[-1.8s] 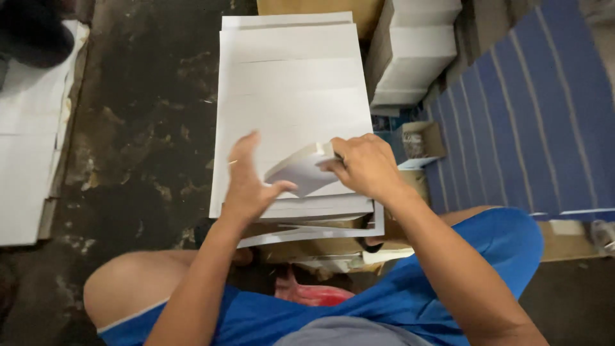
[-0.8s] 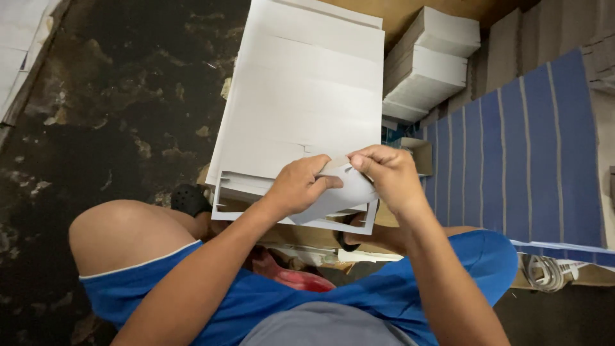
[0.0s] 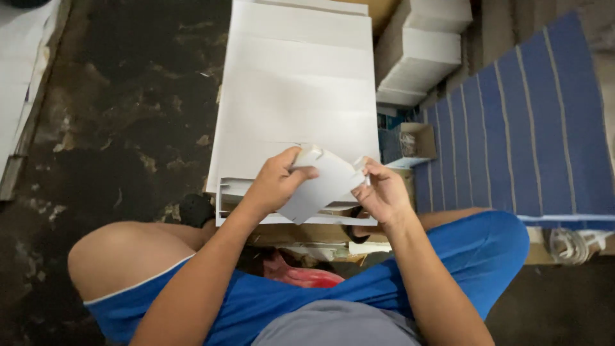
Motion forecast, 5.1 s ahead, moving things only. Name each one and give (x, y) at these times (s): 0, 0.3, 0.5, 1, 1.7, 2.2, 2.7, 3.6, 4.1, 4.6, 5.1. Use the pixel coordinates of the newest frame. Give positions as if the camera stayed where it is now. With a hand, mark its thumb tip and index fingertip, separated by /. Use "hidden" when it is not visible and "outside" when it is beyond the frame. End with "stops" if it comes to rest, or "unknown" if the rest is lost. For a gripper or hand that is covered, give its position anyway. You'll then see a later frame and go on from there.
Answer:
bundle of white die-cut cards: (320, 185) (314, 187) (315, 191) (320, 196) (333, 201) (333, 197) (324, 171) (330, 154) (457, 62) (455, 40) (449, 38)
small bunch of paper scraps: (361, 168) (362, 177) (359, 171) (360, 182) (360, 195) (416, 182) (435, 153) hidden hidden hidden hidden
left hand: (316, 173)/(314, 165) (317, 171)/(310, 169) (318, 171)/(312, 170) (323, 178)/(314, 175) (318, 193)/(321, 184) (320, 192)/(321, 182) (317, 168)/(316, 163) (301, 134)/(299, 131) (286, 162)/(277, 150) (286, 170)/(277, 156) (286, 172)/(277, 156)
right hand: (370, 163)/(362, 162) (390, 150)/(353, 162) (355, 168)/(347, 166) (353, 171)/(348, 180) (369, 173)/(367, 176) (435, 166)/(431, 163) (490, 162)/(462, 166) (353, 160)/(357, 149) (452, 74)/(449, 71) (436, 63)/(444, 60) (437, 67)/(449, 61)

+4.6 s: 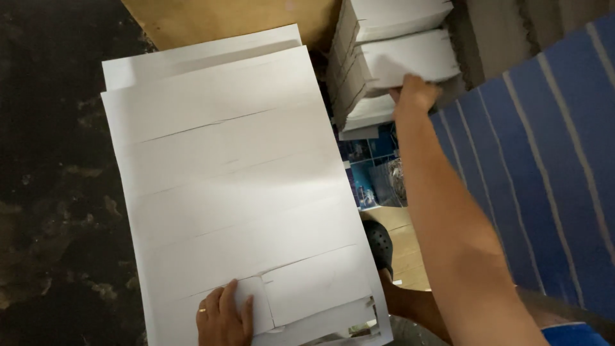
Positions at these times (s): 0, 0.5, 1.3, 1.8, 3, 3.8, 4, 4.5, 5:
left hand: (248, 296)/(231, 281) (249, 297)/(232, 280) (251, 301)/(233, 285) (241, 304)/(223, 291) (308, 291)/(321, 271) (310, 282)/(322, 268) stops
right hand: (394, 95)/(402, 85) (395, 92)/(408, 79) (427, 72)/(455, 60) (379, 174)/(376, 182) (367, 241)/(363, 257) (359, 237)/(361, 242) (365, 233)/(361, 244) (360, 222)/(355, 236) (369, 230)/(359, 236)

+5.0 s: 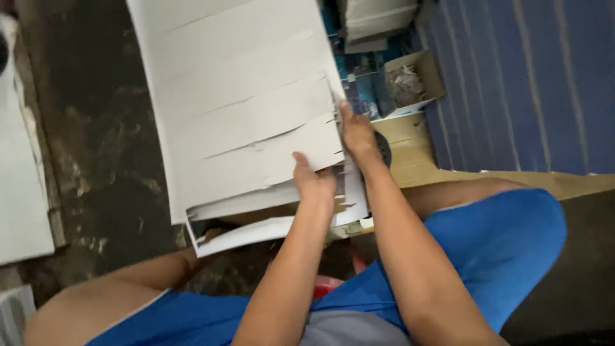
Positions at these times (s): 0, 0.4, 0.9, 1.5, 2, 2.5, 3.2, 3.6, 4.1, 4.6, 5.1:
bundle of white die-cut cards: (300, 150) (292, 137) (288, 149) (271, 156) (289, 152) (324, 147) (257, 145) (272, 151) (275, 151) (258, 191) (265, 196)
left hand: (292, 153)/(304, 144) (282, 151)/(292, 144) (285, 154)/(296, 145) (237, 153)/(224, 134) (237, 155)/(223, 137) (239, 159)/(225, 140) (238, 155)/(237, 147) (258, 161)/(255, 148) (270, 164)/(258, 145) (259, 192)/(254, 178) (264, 195)/(257, 186)
right hand: (342, 101)/(340, 116) (348, 98)/(339, 125) (324, 101)/(323, 119) (281, 127)/(306, 124) (309, 124)/(324, 122) (337, 115)/(346, 117) (302, 134)/(295, 129) (280, 165)/(284, 130) (283, 158)/(285, 142) (284, 162)/(271, 127) (273, 155)/(266, 148)

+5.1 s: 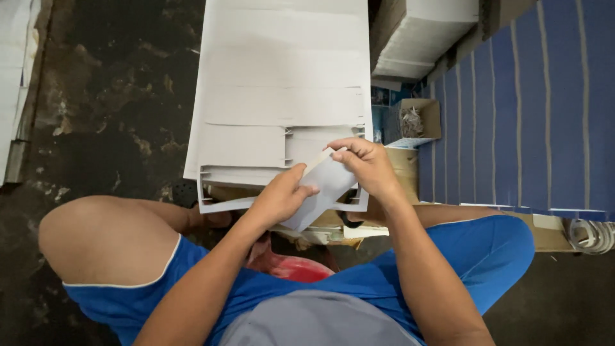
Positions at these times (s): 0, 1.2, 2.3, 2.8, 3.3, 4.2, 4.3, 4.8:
bundle of white die-cut cards: (319, 189) (320, 178) (470, 10) outside outside (474, 4) (468, 17) (468, 17)
left hand: (317, 188)/(308, 179) (315, 178)/(310, 163) (290, 169)/(274, 159) (292, 167)/(273, 161) (293, 169)/(275, 164) (295, 174)/(278, 168) (296, 172)/(279, 167) (264, 152)/(252, 151)
right hand: (336, 155)/(330, 148) (446, 125)/(438, 122) (469, 35)/(470, 31) (485, 14)/(478, 15) (481, 12)/(473, 22) (467, 18)/(463, 25) (455, 13)/(450, 20) (408, 93)/(405, 99)

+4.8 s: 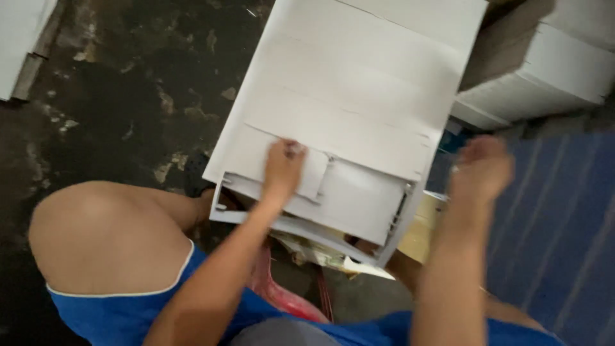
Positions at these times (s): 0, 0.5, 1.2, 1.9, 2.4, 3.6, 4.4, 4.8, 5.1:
bundle of white die-cut cards: (281, 161) (306, 163) (325, 168) (307, 158) (313, 166) (364, 186) (350, 203) (352, 223) (362, 226)
left hand: (302, 150)/(290, 143) (269, 140)/(261, 140) (292, 137)/(282, 141) (271, 120)/(271, 133) (268, 123)/(275, 136) (353, 181)/(357, 160) (357, 190)/(360, 170) (357, 204)/(362, 189) (360, 210)/(363, 196)
right hand: (492, 141)/(485, 146) (339, 176)/(347, 186) (359, 168)/(356, 172) (337, 149)/(353, 167) (349, 170)/(349, 178) (376, 222)/(428, 175) (371, 198)/(386, 176) (435, 216)/(416, 199) (442, 217)/(425, 211)

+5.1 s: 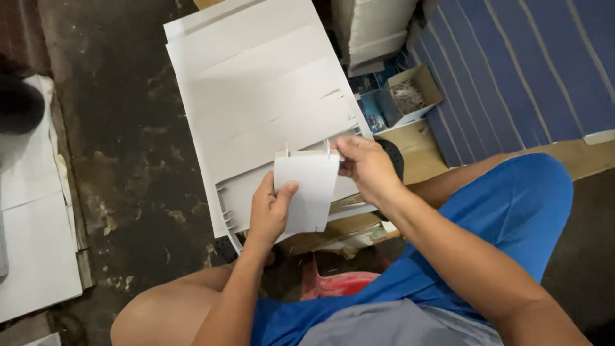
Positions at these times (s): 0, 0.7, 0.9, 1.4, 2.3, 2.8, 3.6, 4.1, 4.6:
bundle of white die-cut cards: (305, 192) (305, 204) (307, 207) (312, 211) (311, 221) (312, 211) (324, 213) (329, 193) (308, 176)
small bunch of paper scraps: hidden hidden (349, 166) (350, 163) (334, 174) (364, 159) (412, 135) (404, 105) hidden
left hand: (292, 184)/(292, 176) (297, 190)/(297, 182) (300, 191)/(299, 186) (302, 200)/(301, 193) (307, 207)/(305, 205) (303, 208)/(296, 204) (312, 213)/(309, 205) (318, 195)/(312, 192) (296, 162)/(297, 159)
right hand: (341, 141)/(331, 148) (342, 150)/(326, 169) (334, 165)/(333, 175) (352, 143)/(348, 152) (318, 175)/(326, 186) (318, 179)/(324, 186) (414, 118)/(409, 119) (444, 73)/(438, 78) (349, 127)/(333, 149)

